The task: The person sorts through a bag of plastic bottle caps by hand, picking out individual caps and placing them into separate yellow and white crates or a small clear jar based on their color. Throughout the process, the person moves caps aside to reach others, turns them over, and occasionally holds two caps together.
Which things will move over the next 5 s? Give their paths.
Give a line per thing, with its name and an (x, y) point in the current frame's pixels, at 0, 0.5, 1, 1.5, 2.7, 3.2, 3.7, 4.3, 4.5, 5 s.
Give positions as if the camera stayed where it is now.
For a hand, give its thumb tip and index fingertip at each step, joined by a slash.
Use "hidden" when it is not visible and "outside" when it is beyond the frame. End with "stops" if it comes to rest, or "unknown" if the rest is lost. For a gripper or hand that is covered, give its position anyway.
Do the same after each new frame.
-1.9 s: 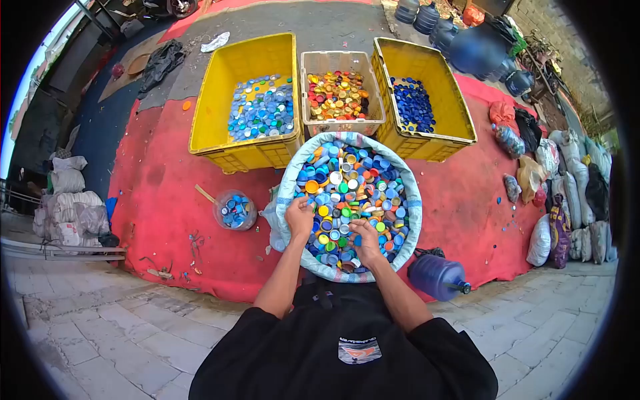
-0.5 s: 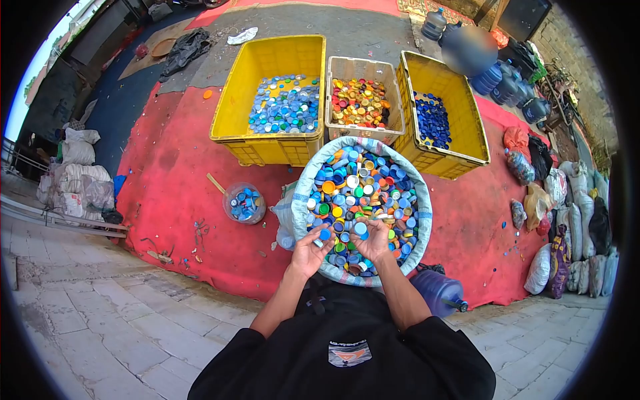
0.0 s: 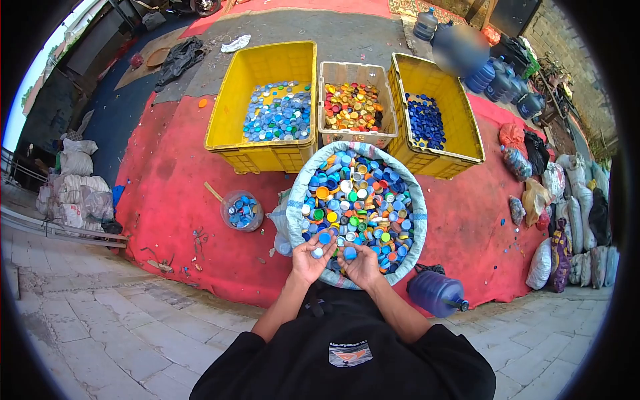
light blue bottle cap: (325, 238) (297, 189) hidden hidden hidden hidden hidden hidden hidden hidden
pale blue bottle cap: (317, 252) (293, 186) hidden hidden hidden hidden hidden hidden hidden hidden
light blue bottle caps: (350, 253) (327, 201) hidden hidden hidden hidden hidden hidden hidden hidden
orange bottle cap: (322, 193) (322, 193) (322, 193) (322, 193) (316, 215) (305, 247) (313, 247) hidden hidden hidden
orange bottle cap: hidden hidden hidden hidden hidden hidden (347, 211) (371, 249) (376, 249) (377, 247)
left hand: (314, 244)/(325, 231) (273, 180)/(296, 180) (284, 196)/(288, 195) (326, 213)/(318, 210) (323, 223)/(316, 210) (300, 236)/(306, 239) (313, 225)/(312, 233) (327, 168)/(326, 161) (331, 161)/(331, 156) (332, 162)/(326, 160)
right hand: (356, 245)/(346, 243) (332, 199)/(328, 194) (363, 203)/(366, 192) (367, 242)/(367, 238) (353, 213)/(358, 204) (330, 195)/(344, 178) (341, 215)/(356, 201) (374, 240)/(371, 236) (379, 241)/(375, 236) (379, 239)/(376, 234)

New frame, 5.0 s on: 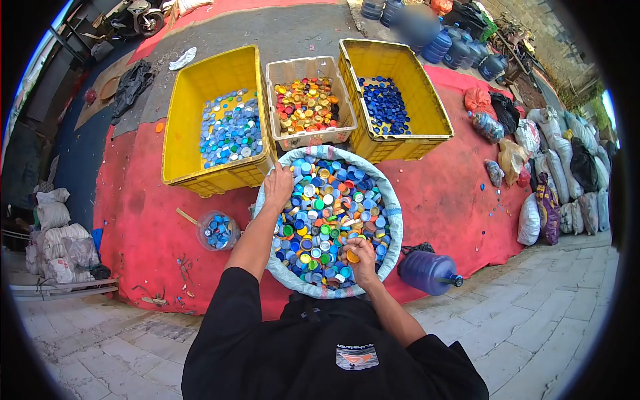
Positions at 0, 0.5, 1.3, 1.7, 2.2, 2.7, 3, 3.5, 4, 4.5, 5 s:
orange bottle cap: hidden hidden (277, 277) (276, 279) (284, 273) (316, 264) (325, 259) (311, 161) hidden hidden hidden
orange bottle cap: (353, 256) (342, 254) hidden hidden hidden (348, 253) (351, 263) (345, 170) hidden hidden hidden
orange bottle cap: hidden (294, 213) (280, 257) (278, 260) (286, 256) (315, 245) (324, 248) (306, 152) hidden hidden hidden
orange bottle cap: hidden hidden hidden hidden (310, 191) (342, 240) (349, 248) (340, 157) hidden hidden hidden
left hand: (290, 174)/(284, 172) (293, 219)/(292, 215) (268, 256)/(281, 251) (269, 259)/(279, 253) (277, 255)/(288, 249) (303, 241)/(317, 236) (309, 244)/(324, 241) (281, 149)/(308, 147) (278, 219)/(279, 215) (305, 236)/(294, 224) (309, 212)/(307, 192)
right hand: (353, 248)/(349, 243) (339, 246)/(337, 242) (294, 182)/(294, 159) (292, 182)/(294, 162) (312, 192)/(310, 181) (355, 236)/(343, 232) (361, 252)/(351, 242) (362, 164)/(341, 153) (366, 224)/(364, 208) (351, 252)/(349, 243) (365, 261)/(364, 252)

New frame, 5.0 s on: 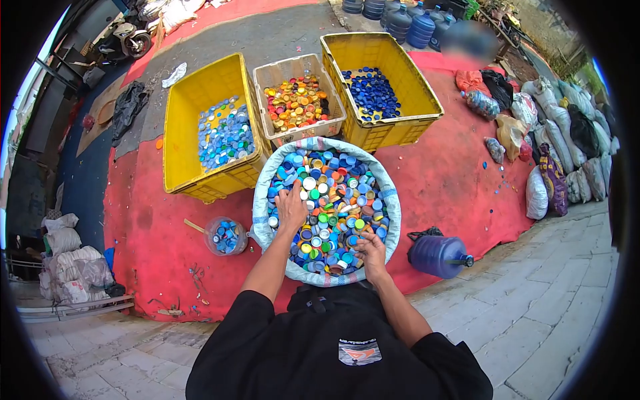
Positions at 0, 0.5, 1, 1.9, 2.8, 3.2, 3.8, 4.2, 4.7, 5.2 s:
white bottle cap: hidden hidden (288, 263) hidden hidden (282, 259) (295, 248) (291, 250) hidden hidden
white bottle cap: (309, 183) (309, 183) (307, 183) (340, 227) hidden hidden (330, 234) (325, 251) hidden hidden
white bottle cap: (273, 221) (273, 221) (273, 221) hidden hidden (285, 242) (296, 238) (290, 242) hidden hidden
white bottle cap: hidden hidden hidden hidden (308, 206) (308, 207) (329, 228) (330, 239) hidden hidden
left hand: (304, 202)/(299, 182) (290, 208)/(295, 204) (279, 249)/(287, 253) (275, 228)/(272, 225) (280, 240)/(281, 234) (275, 244)/(285, 237) (284, 234)/(297, 222) (278, 239)/(289, 231) (176, 173)/(203, 163) (268, 237)/(275, 238)
right hand: (363, 243)/(362, 235) (341, 225)/(347, 215) (304, 190)/(319, 173) (346, 221)/(339, 216) (310, 211)/(313, 199) (309, 212)/(314, 204) (335, 223)/(323, 220) (329, 237)/(320, 232) (271, 145)/(273, 133) (347, 233)/(346, 226)

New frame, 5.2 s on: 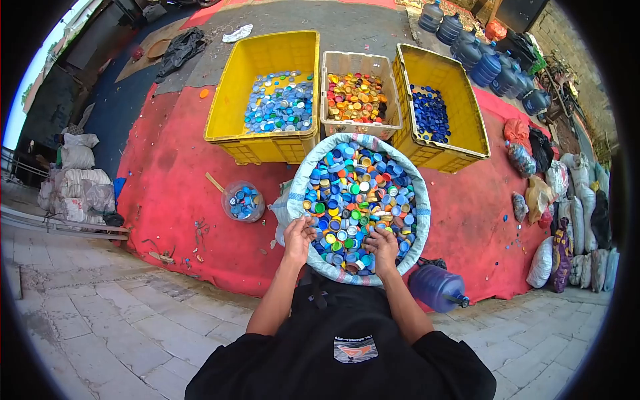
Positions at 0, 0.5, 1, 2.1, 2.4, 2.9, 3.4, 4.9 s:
dark blue bottle cap: hidden hidden hidden (313, 246) hidden hidden hidden (321, 229)
dark blue bottle cap: hidden hidden hidden hidden (359, 218) (368, 247) (366, 240) (362, 206)
dark blue bottle cap: hidden hidden hidden hidden hidden hidden (323, 187) (324, 216)
left hand: (302, 216)/(308, 219) (338, 214)/(324, 197) (338, 209)/(328, 193) (315, 233)/(314, 233) (330, 203)/(325, 205) (338, 181)/(329, 181) (331, 186)/(327, 188) (321, 218)/(324, 210)
right hand: (376, 236)/(376, 229) (376, 242)/(376, 232) (380, 249)/(380, 239) (336, 195)/(342, 177) (362, 207)/(358, 203) (373, 235)/(368, 231) (368, 227)/(366, 224) (363, 189)/(361, 186)

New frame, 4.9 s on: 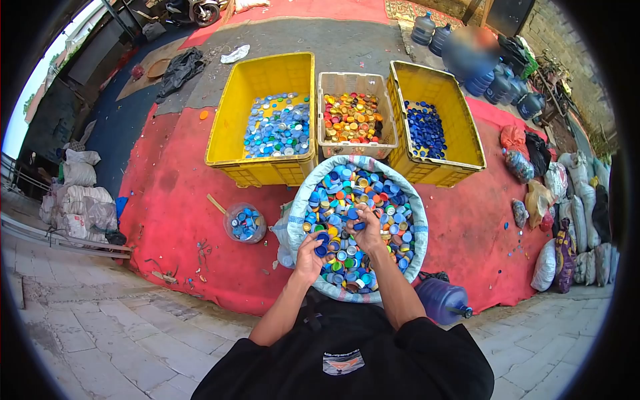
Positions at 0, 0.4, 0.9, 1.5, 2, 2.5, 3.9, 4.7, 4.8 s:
dark blue bottle cap: (320, 251) (371, 253) hidden hidden hidden hidden hidden hidden hidden
dark blue bottle cap: (359, 227) (388, 268) hidden hidden hidden hidden hidden hidden hidden
dark blue bottle cap: (323, 238) (372, 241) hidden hidden hidden hidden hidden hidden hidden
dark blue bottle cap: hidden hidden hidden hidden hidden hidden (360, 193) (342, 225) (340, 230)
left hand: (320, 241)/(323, 233) (364, 235)/(373, 235) (404, 120)/(412, 137) (296, 249)/(304, 252) (303, 261)/(308, 262) (289, 260)/(293, 260) (367, 197)/(355, 189) (336, 257)/(337, 250) (336, 258)/(338, 252)
right hand: (360, 211)/(358, 208) (403, 257)/(392, 252) (481, 180)/(464, 170) (364, 253)/(368, 255) (325, 216)/(329, 214) (313, 202)/(317, 197) (386, 252)/(385, 253) (341, 261)/(342, 260) (343, 261)/(343, 260)

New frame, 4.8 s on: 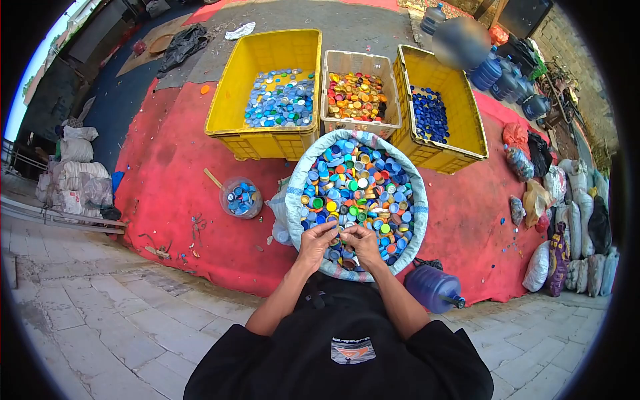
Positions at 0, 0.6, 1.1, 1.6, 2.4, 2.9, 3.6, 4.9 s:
dark blue bottle cap: hidden hidden hidden hidden hidden hidden (384, 227) (389, 239)
dark blue bottle cap: (339, 203) (320, 233) (299, 239) (295, 233) hidden hidden hidden (357, 223)
dark blue bottle cap: hidden hidden hidden hidden hidden (371, 206) (384, 215) (394, 229)
left hand: (335, 231)/(337, 225) (317, 219)/(322, 223) (294, 223)/(300, 230) (292, 218)/(297, 224) (337, 203)/(337, 194) (344, 212)/(346, 207) (342, 178)/(338, 181) (361, 207)/(370, 209)
right hand: (341, 234)/(342, 234) (369, 222)/(370, 225) (321, 163)/(325, 162) (317, 162)/(321, 164) (349, 199)/(349, 197) (371, 206)/(370, 203) (389, 214)/(385, 205) (404, 230)/(396, 219)

